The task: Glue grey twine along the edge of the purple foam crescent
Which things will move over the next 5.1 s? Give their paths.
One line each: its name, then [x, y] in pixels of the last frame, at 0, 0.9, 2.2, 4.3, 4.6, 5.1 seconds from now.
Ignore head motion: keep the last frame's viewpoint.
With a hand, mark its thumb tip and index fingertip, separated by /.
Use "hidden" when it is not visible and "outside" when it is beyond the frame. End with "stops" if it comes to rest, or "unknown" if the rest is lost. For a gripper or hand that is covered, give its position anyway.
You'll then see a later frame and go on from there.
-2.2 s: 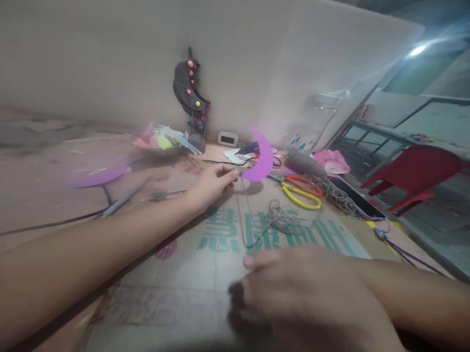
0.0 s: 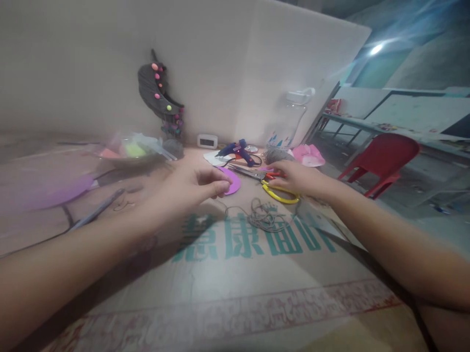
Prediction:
purple foam crescent: [233, 182] [233, 182] [233, 182] [233, 182] [233, 182] [223, 185]
loose grey twine: [261, 215] [258, 223] [248, 215] [245, 225] stops
small pink thread snips: hidden hidden [245, 193] [248, 221] [257, 230] [257, 230]
left hand: [230, 186]/[229, 188] [240, 220]/[241, 226] [229, 183]/[226, 189] [185, 173]/[175, 175] [205, 184]/[207, 183] [205, 192]/[211, 192]
right hand: [271, 185]/[267, 175] [158, 186]/[164, 190] [259, 186]/[251, 191] [259, 212]/[255, 218] [264, 209]/[257, 206] [225, 194]/[222, 189]

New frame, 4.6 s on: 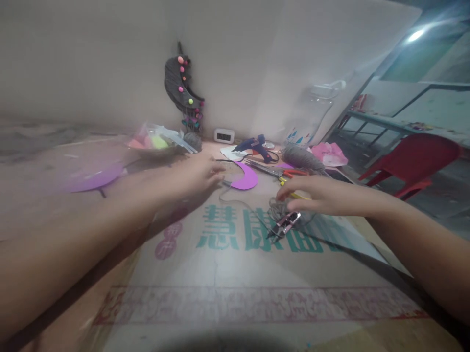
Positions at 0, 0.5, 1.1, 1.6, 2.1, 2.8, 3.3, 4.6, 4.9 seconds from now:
purple foam crescent: [249, 177] [244, 179] [245, 175] [247, 176] [245, 140] [272, 152] [275, 151] [276, 159] [276, 159]
loose grey twine: [278, 209] [278, 209] [278, 209] [271, 229] [270, 214] [275, 217] stops
left hand: [226, 177]/[226, 176] [225, 185]/[229, 185] [191, 163]/[188, 162] [227, 184]/[227, 188] [235, 171]/[235, 174] [243, 181]/[244, 183] [249, 184]/[249, 184] stops
right hand: [286, 206]/[277, 203] [244, 188]/[241, 183] [243, 190]/[242, 193] [242, 212]/[246, 208] [253, 177]/[258, 178] [257, 185]/[256, 185] [260, 176]/[258, 178] stops

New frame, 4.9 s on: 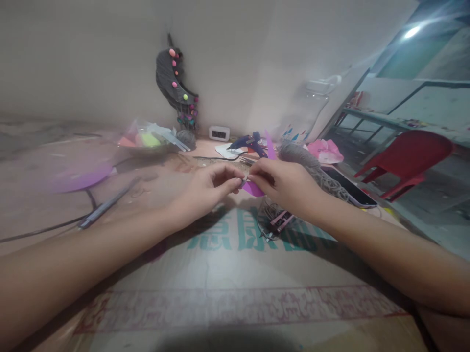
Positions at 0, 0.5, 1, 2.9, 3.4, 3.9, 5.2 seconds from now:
purple foam crescent: [269, 156] [274, 155] [274, 159] hidden [240, 168] stops
right hand: [253, 176]/[254, 179] [255, 174]/[250, 174] [248, 189]/[248, 193] [271, 197]/[268, 201] [272, 193]/[268, 196] [245, 197]/[236, 199] [288, 226]/[282, 220]

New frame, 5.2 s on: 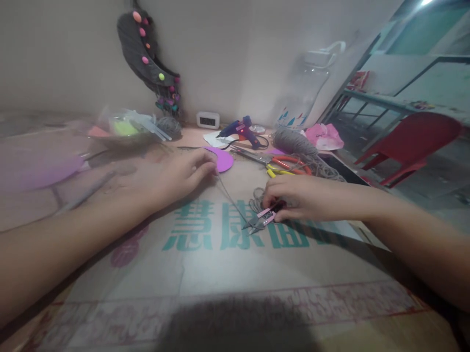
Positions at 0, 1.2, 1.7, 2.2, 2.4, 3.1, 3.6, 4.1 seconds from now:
purple foam crescent: [224, 160] [217, 162] [216, 163] [217, 162] [215, 161] [213, 161] [213, 160] [216, 157]
loose grey twine: [255, 200] [252, 203] [260, 207] [259, 209] [257, 209] [252, 208] [254, 207] [252, 212]
small pink thread snips: [263, 219] [268, 227] [286, 189] [246, 164] [231, 154] [220, 170] [220, 171] [227, 178]
left hand: [214, 165]/[213, 172] [211, 155]/[209, 164] [210, 154]/[208, 164] [211, 155]/[208, 164] [211, 156]/[209, 164] [211, 159]/[213, 164] [211, 157]/[212, 163] [207, 149]/[212, 158]
right hand: [276, 221]/[271, 214] [281, 239]/[281, 228] [296, 202]/[302, 206] unknown

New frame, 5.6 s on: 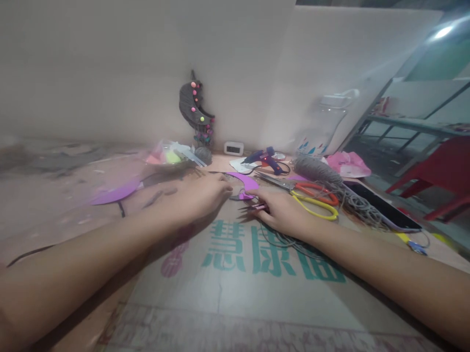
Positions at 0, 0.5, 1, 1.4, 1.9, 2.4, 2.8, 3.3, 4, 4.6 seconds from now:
purple foam crescent: [249, 183] [252, 169] [248, 167] [250, 192] [277, 227] [289, 225] [290, 220] [296, 240] [296, 245] [283, 215]
small pink thread snips: [253, 208] [261, 197] [274, 195] [275, 194] hidden hidden hidden [275, 198] [293, 188] [183, 186]
left hand: [233, 197]/[231, 199] [237, 195]/[239, 196] [232, 189]/[235, 187] [233, 190]/[233, 190] [242, 199]/[244, 200] [247, 192]/[240, 208] [249, 199]/[245, 213] [256, 211]/[252, 224] [257, 213]/[257, 224] [248, 198]/[246, 211]
right hand: [253, 210]/[245, 195] [258, 202]/[254, 180] [286, 197]/[277, 187] [283, 198]/[276, 189] [272, 205]/[277, 219] [276, 198]/[280, 210] [287, 188]/[282, 189] [284, 197]/[281, 195] [293, 191]/[291, 186] [239, 158]/[245, 173]

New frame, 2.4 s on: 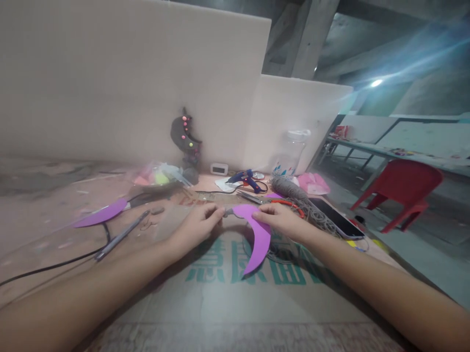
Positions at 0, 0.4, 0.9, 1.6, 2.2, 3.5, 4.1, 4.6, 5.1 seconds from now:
purple foam crescent: [261, 237] [261, 233] [265, 249] [265, 253] [255, 229] [248, 241] [246, 241] [245, 241] [243, 245]
small pink thread snips: hidden hidden [252, 214] [267, 204] [169, 206] stops
blue hot glue gun: [245, 179] [245, 179] [245, 179] [245, 179] [245, 179] [245, 178] [254, 169] [273, 211] [266, 223]
left hand: [226, 210]/[221, 224] [228, 216]/[225, 229] [233, 226]/[231, 238] [235, 228]/[235, 237] [227, 215]/[226, 227] [228, 213]/[222, 227] stops
right hand: [250, 214]/[255, 224] [259, 205]/[256, 206] [259, 212]/[258, 211] [266, 207]/[265, 203] [220, 181]/[225, 193] [257, 188]/[258, 176] [251, 178]/[252, 184] [264, 219]/[267, 218] [257, 229]/[266, 228]

